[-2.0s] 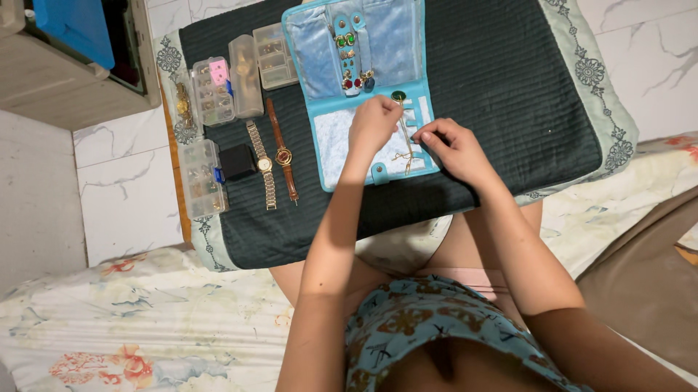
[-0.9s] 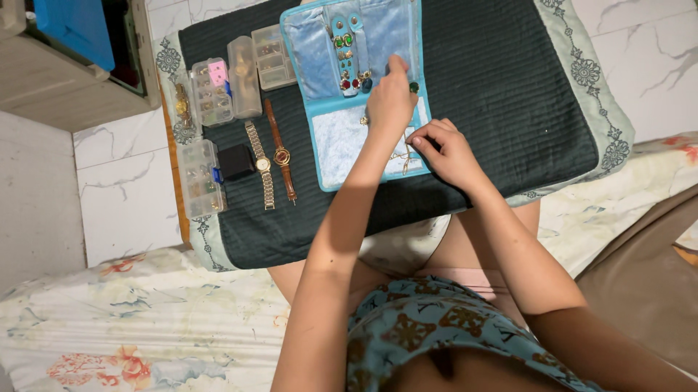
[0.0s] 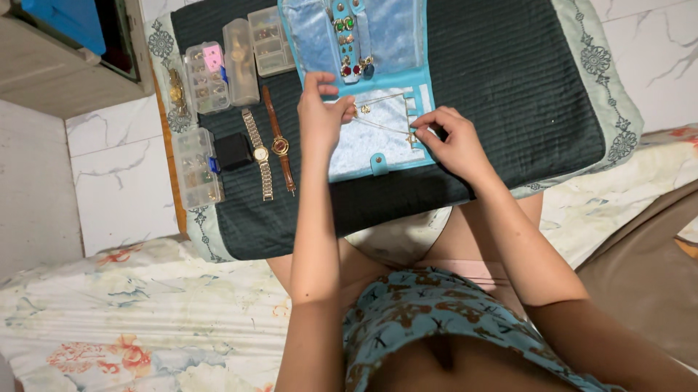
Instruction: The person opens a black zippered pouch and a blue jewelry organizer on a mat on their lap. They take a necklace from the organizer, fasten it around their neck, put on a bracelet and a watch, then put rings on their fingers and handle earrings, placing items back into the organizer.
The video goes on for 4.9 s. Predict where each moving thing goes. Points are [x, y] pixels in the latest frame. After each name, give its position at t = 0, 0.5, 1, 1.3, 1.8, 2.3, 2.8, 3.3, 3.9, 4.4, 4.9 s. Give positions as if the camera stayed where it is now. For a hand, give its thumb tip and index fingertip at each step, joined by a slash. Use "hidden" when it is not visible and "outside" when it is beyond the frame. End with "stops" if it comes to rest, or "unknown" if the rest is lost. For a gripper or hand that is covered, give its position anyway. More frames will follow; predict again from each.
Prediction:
gold chain necklace with green pendant: [376, 115] [379, 110] [383, 118] [378, 107] [376, 108] [388, 102] [401, 102] [406, 108] stops
left hand: [349, 101]/[332, 82] [408, 143]/[400, 138] [372, 138]/[373, 137] [400, 149]/[398, 136] [404, 134]/[401, 136] [403, 131]/[402, 119] [418, 117]/[416, 115] [413, 110]/[413, 108] [414, 112]/[412, 109] [414, 112]/[414, 110] [413, 110]/[412, 102]
right hand: [418, 132]/[417, 125] [418, 141]/[418, 133] [418, 133]/[420, 129] [412, 144]/[412, 139] [420, 141]/[417, 138] [425, 107]/[422, 108] [428, 101]/[426, 93] [416, 124]/[419, 112] [424, 111]/[424, 106] stops

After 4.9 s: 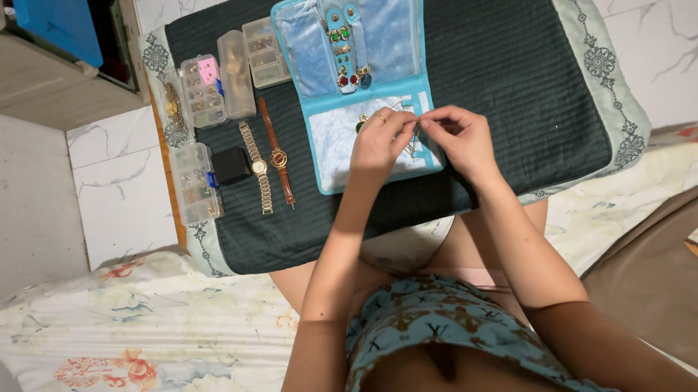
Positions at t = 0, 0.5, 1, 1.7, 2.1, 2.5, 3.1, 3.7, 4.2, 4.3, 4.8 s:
gold chain necklace with green pendant: [401, 124] [401, 123] [401, 123] [402, 126] [383, 118] [383, 120] [365, 121] [354, 117] [362, 111] stops
left hand: [412, 126]/[411, 118] [414, 127]/[413, 118] [414, 126]/[411, 118] [393, 117]/[393, 113] [417, 134]/[423, 124] [397, 155]/[397, 155] [317, 120]/[319, 116] [362, 125]/[345, 101] [352, 117]/[346, 100] [361, 118]/[353, 97] [413, 153]/[400, 145]
right hand: [425, 123]/[423, 117] [426, 123]/[425, 117] [424, 123]/[423, 115] [434, 122]/[434, 114] [421, 142]/[424, 133] [430, 141]/[427, 135] [429, 146]/[421, 140] [393, 131]/[405, 132] [413, 126]/[417, 124] [407, 137]/[419, 135] [423, 133]/[423, 133]

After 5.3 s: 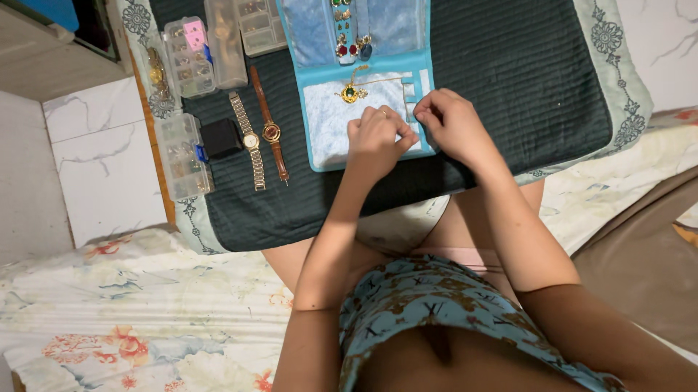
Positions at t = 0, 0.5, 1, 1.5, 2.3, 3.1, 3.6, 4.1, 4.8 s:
gold chain necklace with green pendant: [362, 91] [366, 91] [361, 89] [357, 83] [346, 86] [344, 94] stops
left hand: [414, 139]/[405, 139] [413, 146]/[406, 146] [404, 128]/[397, 122] [360, 93]/[347, 72] [339, 85]/[332, 82] [337, 101]/[329, 103] [336, 93]/[330, 93] [303, 63]/[302, 62] [345, 53]/[346, 51]
right hand: [420, 114]/[420, 111] [425, 140]/[421, 130] [409, 143]/[407, 109] [412, 87]/[415, 80] [370, 45]/[373, 44] [334, 34]/[321, 25] [308, 18]/[297, 1] [386, 79]/[389, 64] [387, 71]/[391, 68]

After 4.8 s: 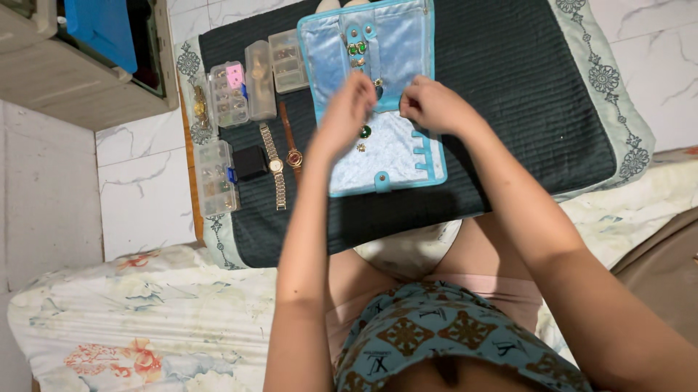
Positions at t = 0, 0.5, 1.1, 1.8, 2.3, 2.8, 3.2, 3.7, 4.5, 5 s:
gold chain necklace with green pendant: [368, 127] [362, 125] [355, 127] [367, 123] [382, 97] [386, 117] [387, 137] [361, 135] [341, 125] [370, 153]
left hand: [369, 91]/[370, 89] [391, 130]/[413, 101] [393, 125]/[410, 112] [372, 41]/[373, 16] [397, 97]/[409, 84] [376, 105]/[403, 118] [459, 149]/[473, 146] [470, 150]/[457, 145] [368, 20]/[367, 20] [435, 125]/[438, 105]
right hand: [405, 107]/[409, 104] [416, 100]/[419, 96] [415, 98]/[421, 90] [396, 80]/[384, 56] [392, 40]/[382, 34] [426, 29]/[419, 24] [341, 70]/[329, 70] [311, 64]/[299, 65] [401, 117]/[395, 112] [356, 136]/[350, 132]

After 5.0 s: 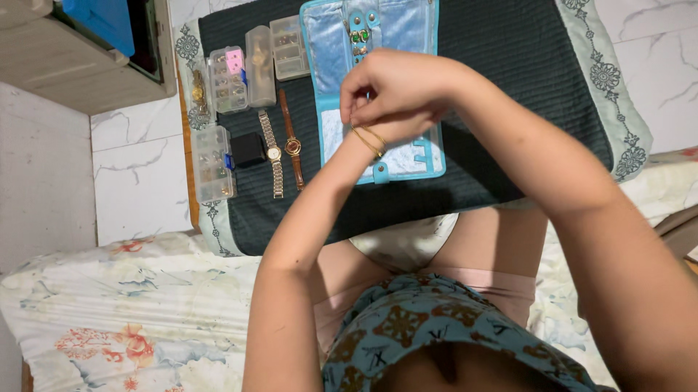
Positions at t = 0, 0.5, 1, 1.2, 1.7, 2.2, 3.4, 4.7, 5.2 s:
gold chain necklace with green pendant: [371, 143] [370, 166] [315, 136] [322, 135] [342, 140] [341, 125] [334, 107] stops
left hand: [437, 118]/[442, 98] [463, 153]/[470, 153] [361, 71]/[365, 69] [356, 69]/[358, 67] [366, 66]/[371, 56] [361, 47]/[360, 26] [381, 39]/[366, 25] [388, 44]/[377, 7] [383, 42]/outside
right hand: [357, 124]/[351, 120] [355, 142]/[356, 153] [408, 44]/[403, 43] [400, 54]/[400, 49] [373, 67]/[389, 65] [376, 21]/[373, 2] [389, 20]/[390, 16] [387, 29]/[393, 17] [379, 20]/[386, 8]

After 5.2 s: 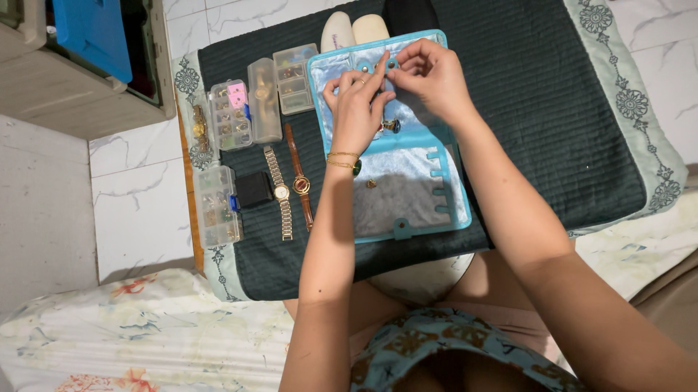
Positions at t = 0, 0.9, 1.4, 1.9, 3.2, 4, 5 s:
gold chain necklace with green pendant: [346, 162] [349, 162] [353, 163] [354, 159] [361, 161] stops
left hand: [396, 94]/[389, 54] [396, 85]/[385, 69] [397, 88]/[388, 64] [391, 93]/[400, 61] [395, 82]/[392, 66] [389, 81]/[388, 71] [394, 83]/[388, 62]
right hand: [392, 73]/[398, 61] [397, 77]/[400, 66] [398, 80]/[400, 69] [406, 69]/[404, 60] [404, 68]/[403, 58] [402, 72]/[398, 60] [403, 80]/[396, 58]

